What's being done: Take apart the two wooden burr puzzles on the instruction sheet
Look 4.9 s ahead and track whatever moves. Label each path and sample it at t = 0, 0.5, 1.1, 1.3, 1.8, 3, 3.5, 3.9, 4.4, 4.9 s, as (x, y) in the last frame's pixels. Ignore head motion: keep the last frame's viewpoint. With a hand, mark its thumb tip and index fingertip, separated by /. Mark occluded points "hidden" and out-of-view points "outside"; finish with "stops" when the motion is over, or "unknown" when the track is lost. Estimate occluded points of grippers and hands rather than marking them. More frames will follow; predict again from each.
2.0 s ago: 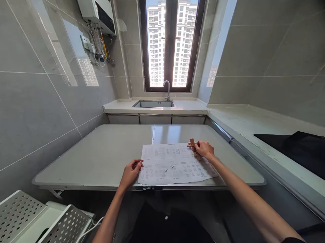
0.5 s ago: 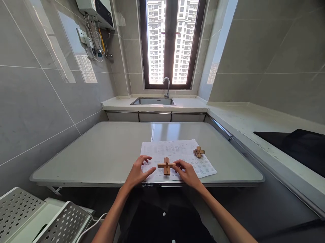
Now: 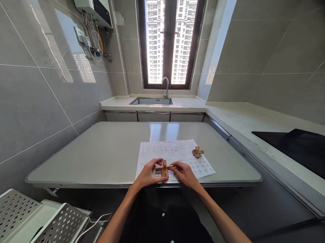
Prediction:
wooden cross puzzle of flat slats: (165, 169) (164, 168) (165, 168) (165, 168) (165, 168) (164, 168) (165, 169) (158, 168) stops
left hand: (167, 179)/(165, 160) (168, 181)/(164, 162) (168, 181)/(164, 162) (168, 180)/(164, 162) (168, 181)/(164, 163) (167, 180)/(164, 162) (169, 181)/(169, 164) (159, 178)/(159, 162) (159, 180)/(156, 163) (160, 182)/(157, 164)
right hand: (171, 167)/(169, 168) (170, 166)/(169, 167) (171, 166)/(170, 166) (171, 166)/(169, 167) (171, 166)/(169, 166) (171, 167)/(170, 165) (168, 178)/(161, 159) (172, 173)/(167, 154) (167, 175)/(172, 161) (169, 173)/(167, 159)

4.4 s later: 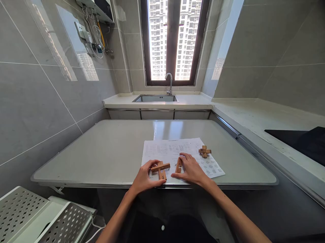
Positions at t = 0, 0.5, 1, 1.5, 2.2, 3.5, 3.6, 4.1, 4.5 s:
wooden cross puzzle of flat slats: (161, 169) (162, 170) (170, 171) (171, 157) (171, 153) (174, 161) (174, 161) (177, 162) (178, 162)
flat wooden piece with slot: (161, 167) (162, 168) (169, 164) (172, 151) (172, 150) (187, 169) stops
left hand: (164, 181)/(161, 163) (166, 183)/(162, 164) (175, 188)/(169, 164) (173, 157)/(164, 151) (174, 151)/(174, 162) (176, 162)/(173, 158) (175, 162)/(172, 158) (177, 162)/(175, 161) (179, 161)/(177, 159)
right hand: (173, 176)/(177, 161) (174, 173)/(172, 159) (175, 164)/(174, 164) (179, 153)/(178, 153) (179, 151)/(179, 151) (190, 158)/(187, 162) (189, 158)/(186, 161) (187, 159)/(185, 161) (188, 158)/(185, 158)

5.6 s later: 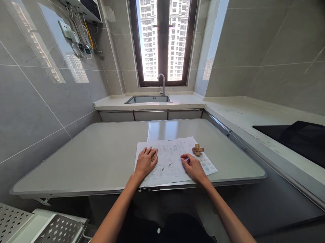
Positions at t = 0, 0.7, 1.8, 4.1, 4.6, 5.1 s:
wooden cross puzzle of flat slats: (150, 153) (142, 154) stops
chunky wooden burr puzzle: (198, 150) (198, 150) (198, 150) hidden (174, 157) (157, 171)
left hand: (157, 157)/(157, 150) (143, 161)/(138, 154) (138, 160)/(136, 157) (137, 159)/(138, 158) (146, 162)/(148, 160) (165, 184)/(163, 161)

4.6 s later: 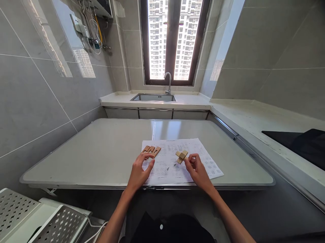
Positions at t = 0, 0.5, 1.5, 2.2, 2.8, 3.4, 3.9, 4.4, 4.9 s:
chunky wooden burr puzzle: (182, 157) (166, 170) (166, 170) (168, 174) (169, 172) (168, 168) (158, 158) (160, 166) (160, 167)
left hand: (153, 160)/(155, 158) (173, 183)/(171, 160) (176, 184)/(171, 160) (178, 190)/(172, 165) (179, 187)/(172, 162) (178, 181)/(172, 159) (161, 161)/(161, 151) (162, 157)/(156, 150) (152, 168)/(151, 155)
right hand: (186, 160)/(189, 162) (172, 173)/(169, 167) (171, 174)/(166, 172) (170, 183)/(173, 178) (169, 184)/(172, 171) (175, 167)/(164, 168) (171, 170)/(172, 160) (171, 164)/(172, 156) (167, 173)/(169, 161)

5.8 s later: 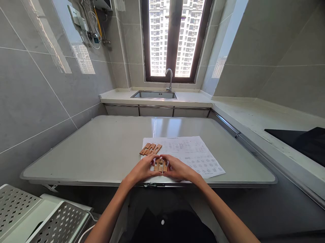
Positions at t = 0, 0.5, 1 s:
right hand: (164, 175)/(159, 158) (177, 171)/(174, 153) (188, 163)/(186, 157)

